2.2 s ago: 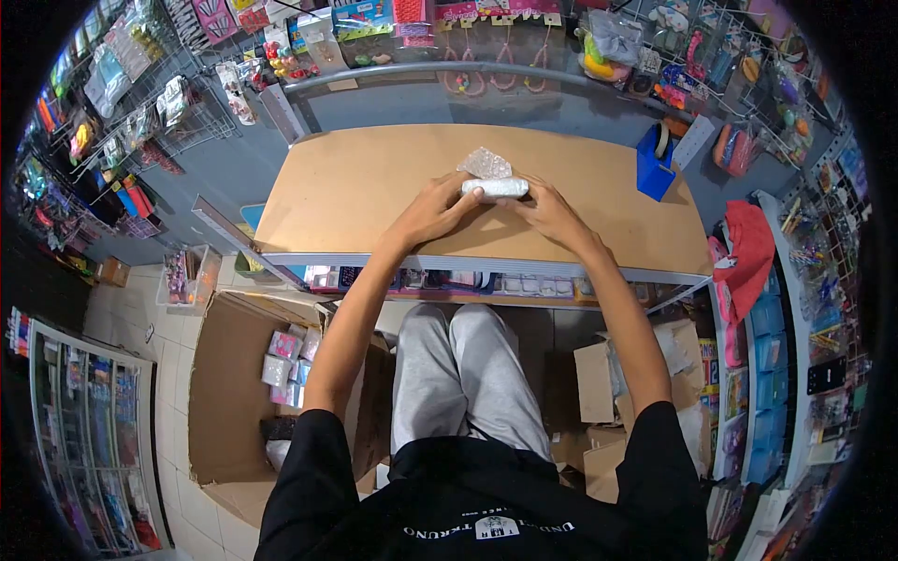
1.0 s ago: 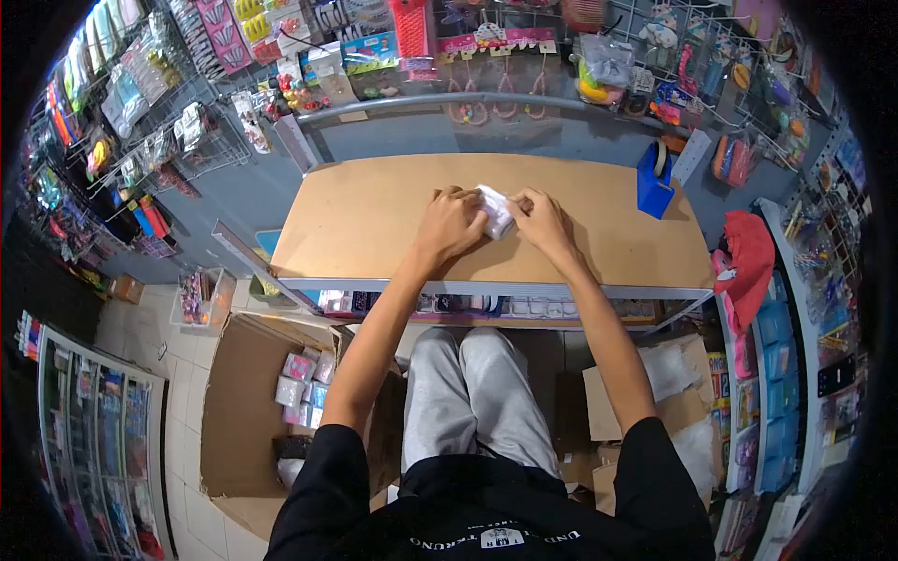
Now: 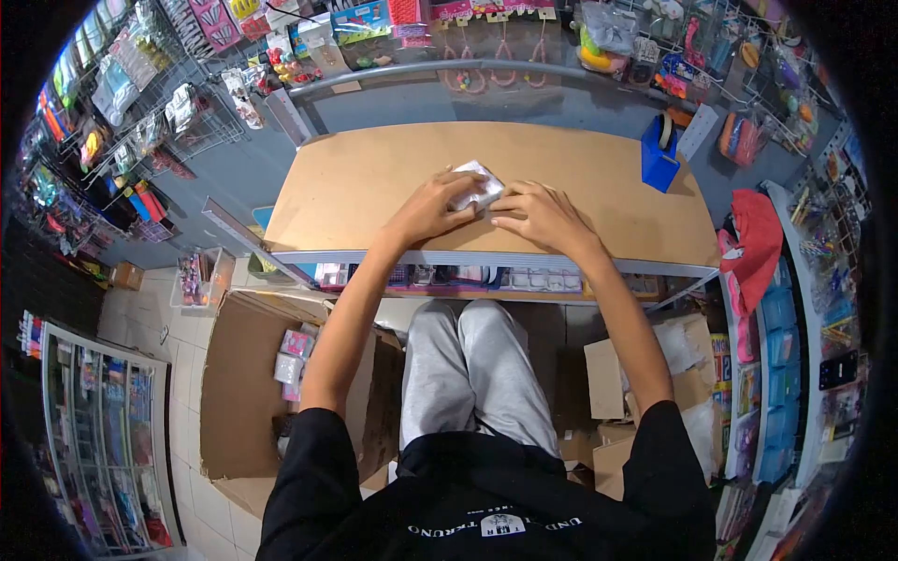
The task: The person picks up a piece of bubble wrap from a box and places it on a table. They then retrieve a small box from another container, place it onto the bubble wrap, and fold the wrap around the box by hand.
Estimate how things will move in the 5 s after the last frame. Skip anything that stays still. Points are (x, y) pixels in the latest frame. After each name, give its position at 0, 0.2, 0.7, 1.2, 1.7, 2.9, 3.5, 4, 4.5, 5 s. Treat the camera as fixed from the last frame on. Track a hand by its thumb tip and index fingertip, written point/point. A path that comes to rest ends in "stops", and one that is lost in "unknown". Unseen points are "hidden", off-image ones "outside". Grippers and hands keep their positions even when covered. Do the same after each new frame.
small bubble-wrapped white box: (478, 187) (476, 186) (468, 186) (467, 183) (462, 172) (493, 170) stops
left hand: (474, 210)/(482, 184) (469, 209)/(483, 183) (470, 214)/(480, 190) (475, 210)/(479, 188) (469, 216)/(472, 192) (497, 193)/(499, 168) (498, 193)/(500, 169) (497, 190)/(498, 166) (496, 190)/(495, 169) (493, 190)/(489, 172)
right hand: (501, 221)/(499, 209) (495, 219)/(499, 214) (490, 208)/(494, 197) (492, 207)/(490, 192) (448, 216)/(449, 203) (325, 456)/(302, 424) (335, 451)/(328, 419) (331, 468)/(313, 440) (669, 124)/(667, 127) (667, 146)/(668, 158)

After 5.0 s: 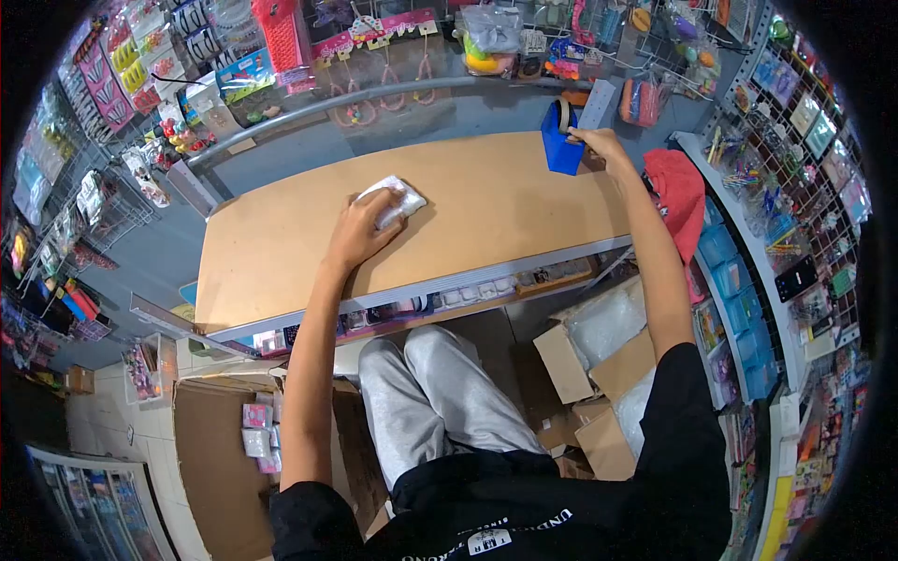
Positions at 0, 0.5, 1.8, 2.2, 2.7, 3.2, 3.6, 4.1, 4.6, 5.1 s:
right hand: (568, 129)/(571, 140) (568, 135)/(572, 138) (572, 143)/(581, 145) (574, 149)/(580, 151) (546, 170)/(550, 168) (491, 181)/(486, 178) (423, 198)/(416, 198) (412, 206)/(406, 206) stops

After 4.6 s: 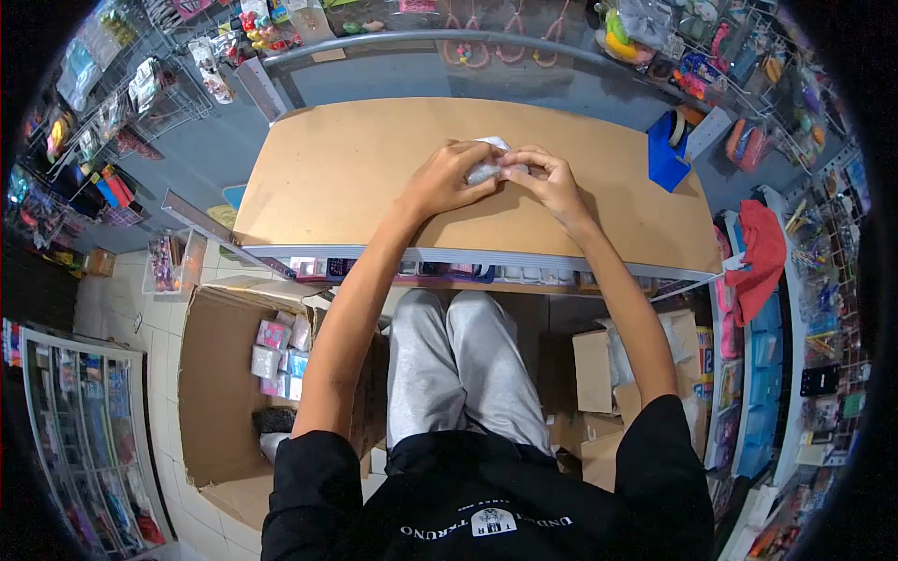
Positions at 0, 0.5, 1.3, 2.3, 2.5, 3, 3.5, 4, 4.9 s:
small bubble-wrapped white box: (488, 163) (488, 165) (494, 163) (396, 233) (296, 326) (265, 379) (288, 376) (280, 375) (280, 375)
left hand: (500, 182)/(495, 161) (494, 187)/(497, 163) (499, 189)/(493, 167) (408, 257)/(394, 210) (325, 347)/(296, 295) (292, 383)/(263, 367) (309, 385)/(277, 368) (263, 364)/(245, 356) (535, 171)/(532, 156)
right hand: (506, 175)/(502, 166) (506, 175)/(502, 166) (498, 170)/(513, 153) (516, 162)/(518, 154) (512, 164)/(514, 159) (514, 164)/(515, 160) (512, 166)/(514, 163) (512, 166)/(513, 164) (519, 165)/(514, 152)

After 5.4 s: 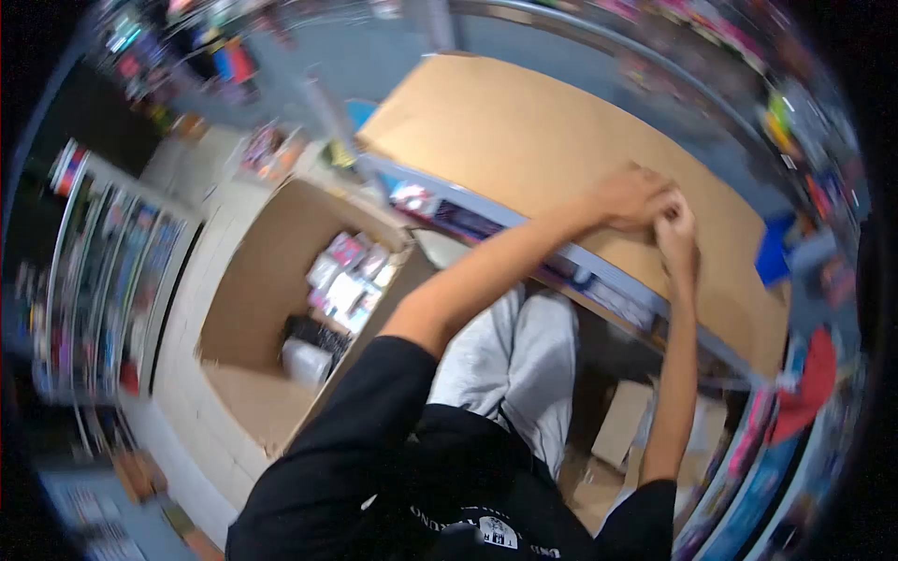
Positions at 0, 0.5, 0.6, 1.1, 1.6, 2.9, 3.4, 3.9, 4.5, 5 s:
clear bubble wrap sheet: (667, 419) (667, 419) (667, 419) (667, 419) (666, 421) (685, 432) (693, 443) (687, 459) (693, 470) (706, 427)
left hand: (669, 208)/(667, 201) (675, 208)/(670, 208) (676, 217)/(675, 210) (669, 220)/(671, 207) (671, 220)/(671, 210) (675, 250)/(685, 242) (657, 426)/(667, 398) (656, 414)/(653, 410) (699, 456)/(710, 418) (678, 390)/(683, 393)
right hand: (657, 211)/(654, 198) (625, 380)/(628, 378) (591, 434)/(597, 430) (661, 454)/(664, 451) (668, 419)/(677, 428) (686, 470)/(684, 466) (697, 468)/(694, 458) (705, 485)/(705, 480) (715, 499)/(717, 496) (729, 477)/(730, 473)

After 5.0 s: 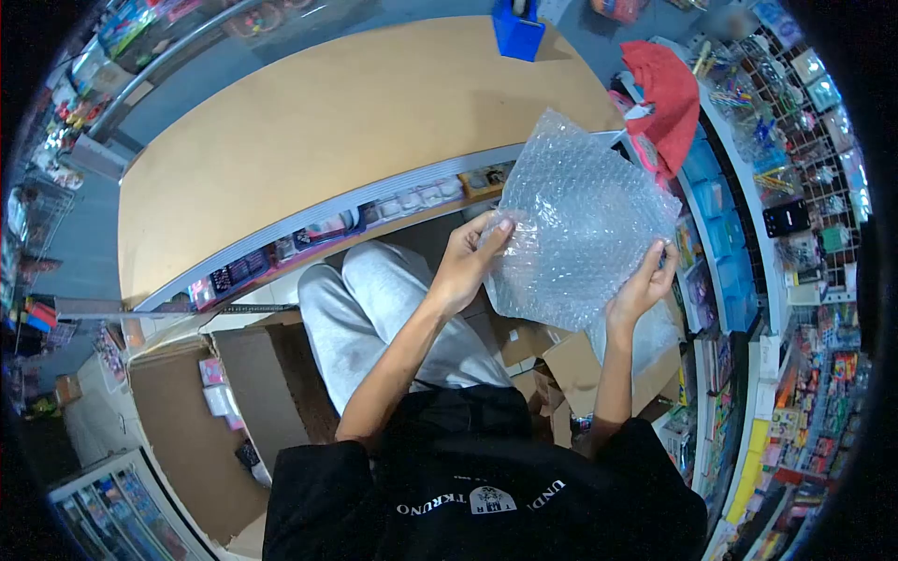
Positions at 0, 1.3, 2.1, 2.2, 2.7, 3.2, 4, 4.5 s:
clear bubble wrap sheet: (578, 227) (420, 318) (427, 280) (424, 273) (356, 226) (344, 232) (339, 246) (324, 139)
left hand: (508, 226)/(521, 221) (443, 260)/(431, 246) (395, 260)/(382, 251) (384, 258)/(371, 253) (291, 245)/(297, 240) (251, 253)/(262, 244) (254, 251)/(256, 247) (305, 242)/(311, 235)
right hand: (658, 243)/(657, 237) (454, 233)/(451, 224) (501, 186)/(489, 189) (501, 190)/(488, 193) (519, 166)/(508, 161) (433, 263)/(413, 265) (423, 212)/(425, 194) (363, 75)/(376, 37)

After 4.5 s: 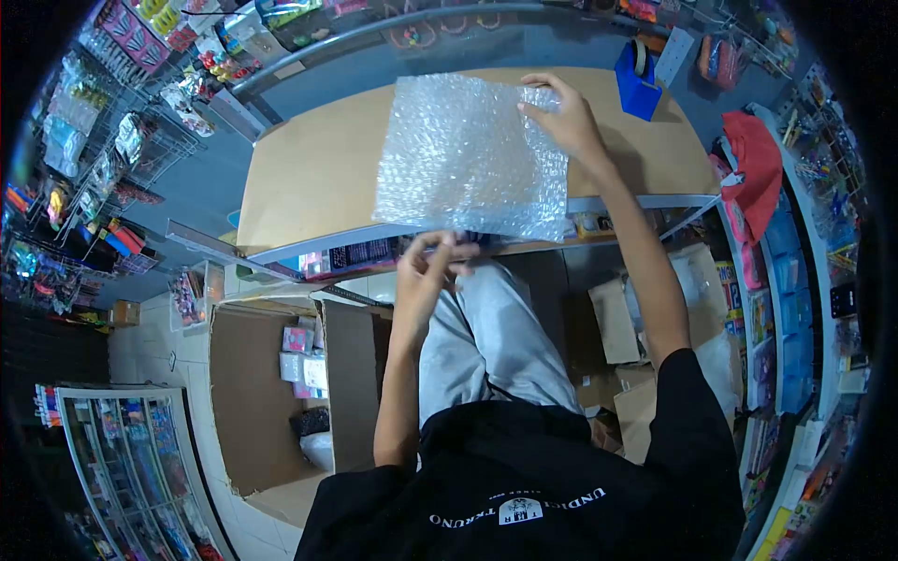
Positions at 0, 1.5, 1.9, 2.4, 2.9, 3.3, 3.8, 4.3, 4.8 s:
clear bubble wrap sheet: (473, 157) (473, 148) (507, 158) stops
left hand: (452, 238)/(454, 234) (469, 137)/(463, 109) (465, 151)/(458, 123) (455, 133)/(448, 107) unknown
right hand: (516, 110)/(527, 79) (482, 148)/(498, 112) (566, 273)/(576, 257) (624, 479)/(626, 478) (625, 445)/(635, 460) (632, 459)/(650, 467) (627, 456)/(630, 456) (623, 472)/(625, 469) (640, 481)/(635, 471)

